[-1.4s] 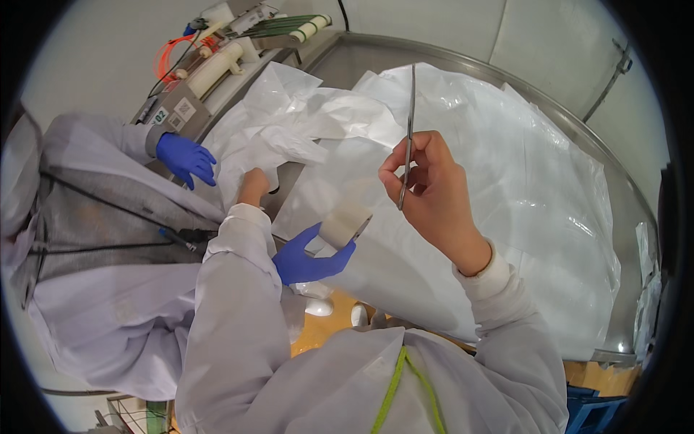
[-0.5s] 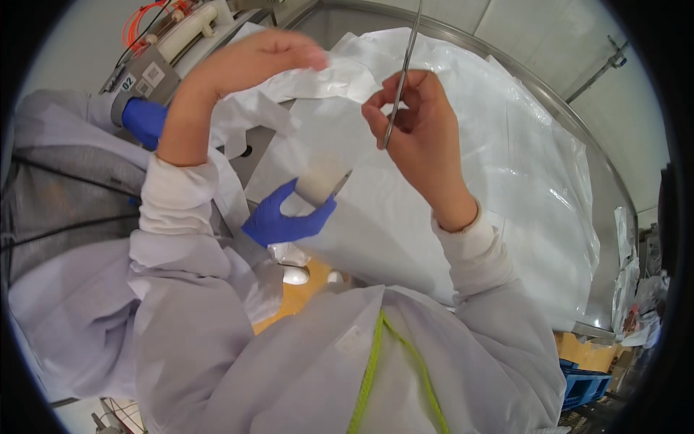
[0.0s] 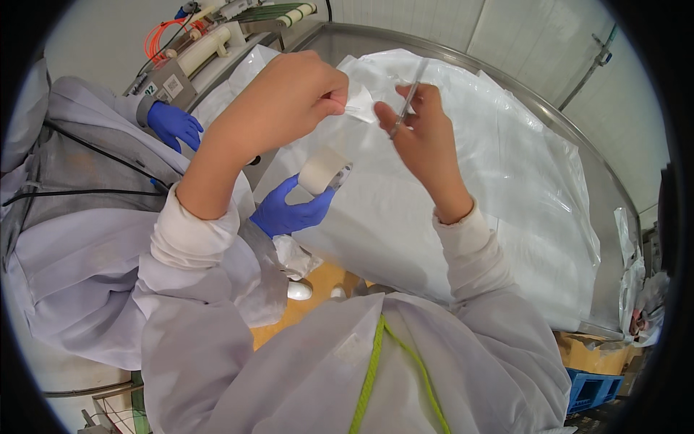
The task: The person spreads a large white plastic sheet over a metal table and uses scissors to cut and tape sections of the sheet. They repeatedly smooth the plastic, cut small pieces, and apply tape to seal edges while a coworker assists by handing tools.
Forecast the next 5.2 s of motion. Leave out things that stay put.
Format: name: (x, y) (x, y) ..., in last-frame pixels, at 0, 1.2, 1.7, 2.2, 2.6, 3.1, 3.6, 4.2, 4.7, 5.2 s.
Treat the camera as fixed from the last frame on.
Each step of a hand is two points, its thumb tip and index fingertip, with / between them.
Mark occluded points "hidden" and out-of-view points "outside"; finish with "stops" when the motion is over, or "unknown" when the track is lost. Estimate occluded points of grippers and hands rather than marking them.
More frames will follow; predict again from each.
metal scissors: (409, 100) (275, 178) stops
roll of clear tape: (325, 173) (324, 118) (433, 171) (477, 272) (554, 284) (604, 306) (602, 292) (601, 272) (598, 286) (596, 279)
left hand: (338, 110)/(333, 100) outside (509, 54)/(492, 43) (386, 123)/(378, 129) (332, 147)/(325, 155) (298, 125)/(294, 134) (241, 122)/(238, 125) (271, 127)/(270, 133) (264, 116)/(259, 119) (280, 148)/(276, 152)
right hand: (378, 111)/(406, 99) (311, 186)/(308, 177) (408, 196)/(420, 183) (484, 268)/(500, 283) (563, 291)/(569, 288) (613, 316)/(612, 298) (606, 297)/(611, 288) (608, 272)/(611, 268) (602, 274)/(606, 278) (591, 268)/(597, 270)

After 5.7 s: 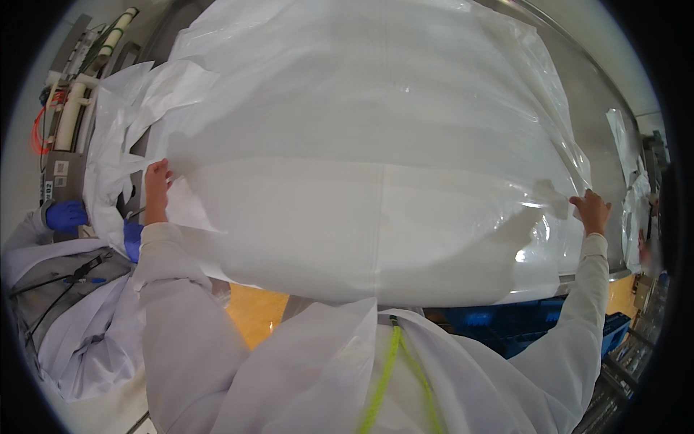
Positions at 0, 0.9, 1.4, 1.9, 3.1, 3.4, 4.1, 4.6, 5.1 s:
metal scissors: (138, 213) (138, 213) (138, 213) (138, 213) (138, 213) (138, 213) hidden hidden (485, 263)
left hand: (165, 159)/(166, 162) (177, 156)/(173, 162) (181, 159)/(174, 164) (184, 162)/(173, 166) (219, 163)/(186, 163) (198, 179)/(184, 178) (165, 182)/(162, 181) (171, 188)/(172, 177) (440, 256)/(481, 247)
right hand: (574, 200)/(586, 200) (572, 196)/(584, 196) (566, 195)/(579, 195) (565, 195)/(577, 193) (532, 193)/(545, 188) (538, 186)/(553, 183) (316, 210)/(317, 190) (279, 227)/(282, 212) (445, 259)/(452, 216)

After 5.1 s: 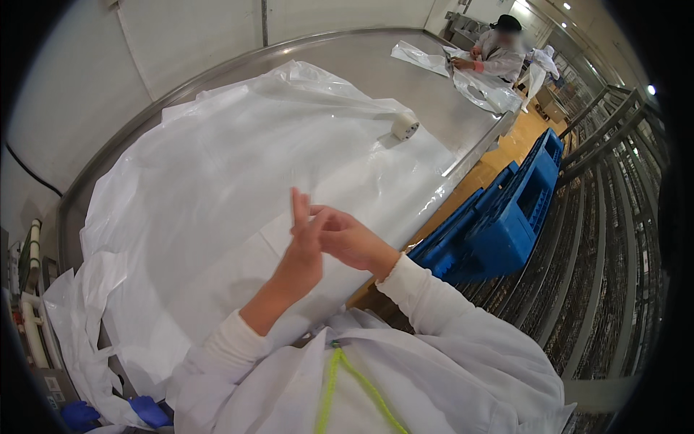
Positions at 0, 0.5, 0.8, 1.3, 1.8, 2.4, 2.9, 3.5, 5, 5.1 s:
metal scissors: (297, 201) (430, 130) (415, 116) (419, 150) (407, 152) (407, 151) (407, 151) (405, 149) hidden hidden
roll of clear tape: (404, 126) (404, 126) (404, 126) (401, 129) (402, 128) (403, 127) (403, 128) (403, 128) (174, 260) (168, 284)
left hand: (319, 240)/(325, 208) (395, 156)/(384, 140) (404, 158)/(388, 140) (402, 139)/(388, 132) (406, 139)/(391, 134) (406, 136)/(394, 130) (396, 131)/(392, 130) (396, 131)/(392, 130) (184, 282)/(183, 276) (179, 304)/(176, 298)
right hand: (314, 235)/(300, 213) (410, 140)/(419, 141) (403, 136)/(409, 135) (416, 176)/(428, 164) (411, 175)/(416, 162) (410, 174)/(415, 159) (413, 174)/(415, 160) (407, 168)/(412, 155) (427, 159)/(438, 153) (413, 153)/(421, 138)

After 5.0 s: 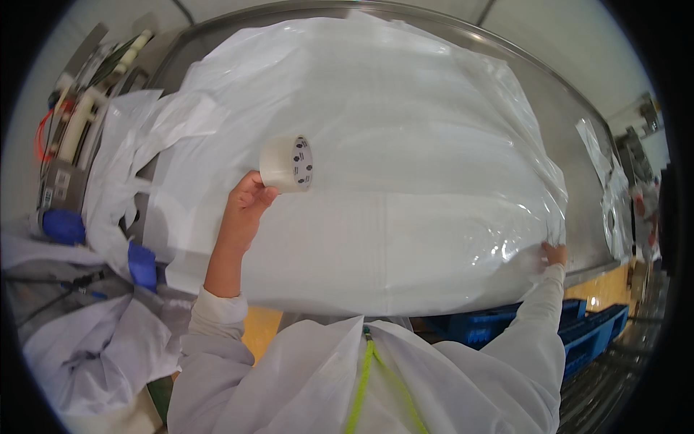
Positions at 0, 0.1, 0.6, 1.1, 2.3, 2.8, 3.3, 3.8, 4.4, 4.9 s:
metal scissors: hidden hidden (387, 163) hidden (359, 211) stops
roll of clear tape: (286, 164) (268, 178) (271, 220) (252, 213) (235, 207) (251, 206) (301, 219) (301, 240) (322, 239) (301, 274)
left hand: (277, 189)/(281, 182) (254, 204)/(255, 196) (238, 261)/(233, 252) (221, 251)/(219, 243) (172, 275)/(140, 254) (169, 256)/(154, 248) (231, 246)/(223, 242) (239, 248)/(237, 244) (233, 272)/(235, 272) (207, 262)/(204, 266)
right hand: (545, 242)/(556, 244) (542, 227)/(555, 221) (405, 174)/(408, 166) (289, 225)/(267, 180) (209, 273)/(219, 252) (227, 264)/(229, 257) (270, 270)/(282, 260) (273, 285)/(281, 276) (283, 267)/(295, 248) (271, 306)/(273, 285)

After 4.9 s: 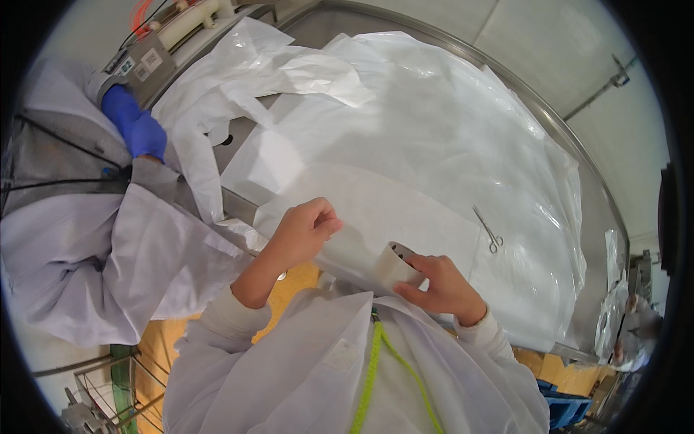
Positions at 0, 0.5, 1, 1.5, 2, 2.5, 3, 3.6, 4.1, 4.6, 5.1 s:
metal scissors: (489, 232) (489, 232) (489, 232) (489, 232) (489, 232) (489, 232) (489, 232) (482, 222) (499, 211) (304, 346) (411, 257)
roll of clear tape: (399, 269) (427, 267) (446, 254) (449, 238) (448, 245) (453, 258) (478, 255) (418, 248) (418, 248) (418, 248) (395, 243)
left hand: (335, 222)/(329, 225) (303, 193)/(296, 196) (249, 173)/(245, 179) (284, 176)/(283, 178) (284, 180)/(281, 184) (273, 172)/(270, 175) (266, 114)/(260, 118) (187, 331)/(175, 324) (195, 352)/(190, 350) (202, 354)/(192, 352) (161, 341)/(150, 342)
right hand: (401, 287)/(405, 269) (424, 295)/(432, 272) (433, 277)/(444, 261) (448, 251)/(452, 229) (447, 252)/(455, 239) (453, 272)/(464, 262) (471, 260)/(485, 256) (487, 230)/(492, 219) (493, 216)/(495, 219) (316, 347)/(316, 351) (408, 257)/(413, 246)

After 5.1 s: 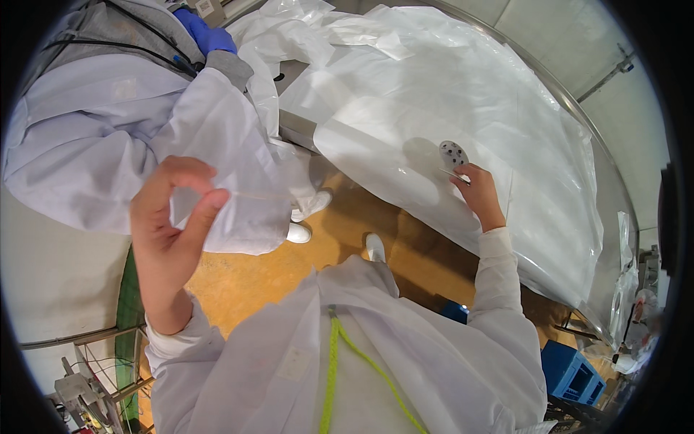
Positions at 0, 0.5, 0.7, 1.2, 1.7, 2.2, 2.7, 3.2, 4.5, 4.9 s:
metal scissors: (460, 178) (430, 215) (422, 218) (326, 296) (296, 293) (303, 294) (274, 311) (273, 306) (265, 315) (255, 320)
roll of clear tape: (448, 158) (431, 180) (417, 186) (399, 199) stops
left hand: (216, 196)/(201, 193) (195, 276)/(190, 276) (206, 281)/(200, 282) (216, 293)/(209, 292) (215, 295)/(212, 297) (212, 292)/(210, 295) (214, 293)/(214, 295) (213, 291)/(213, 294) (212, 283)/(211, 286) (217, 284)/(216, 287)
right hand: (455, 182)/(459, 172) (443, 203)/(445, 194) (442, 195)/(448, 188) (365, 303)/(348, 282) (332, 317)/(322, 291) (332, 307)/(331, 287) (310, 322)/(313, 305) (309, 311)/(326, 303) (304, 315)/(321, 305) (298, 305)/(313, 299)

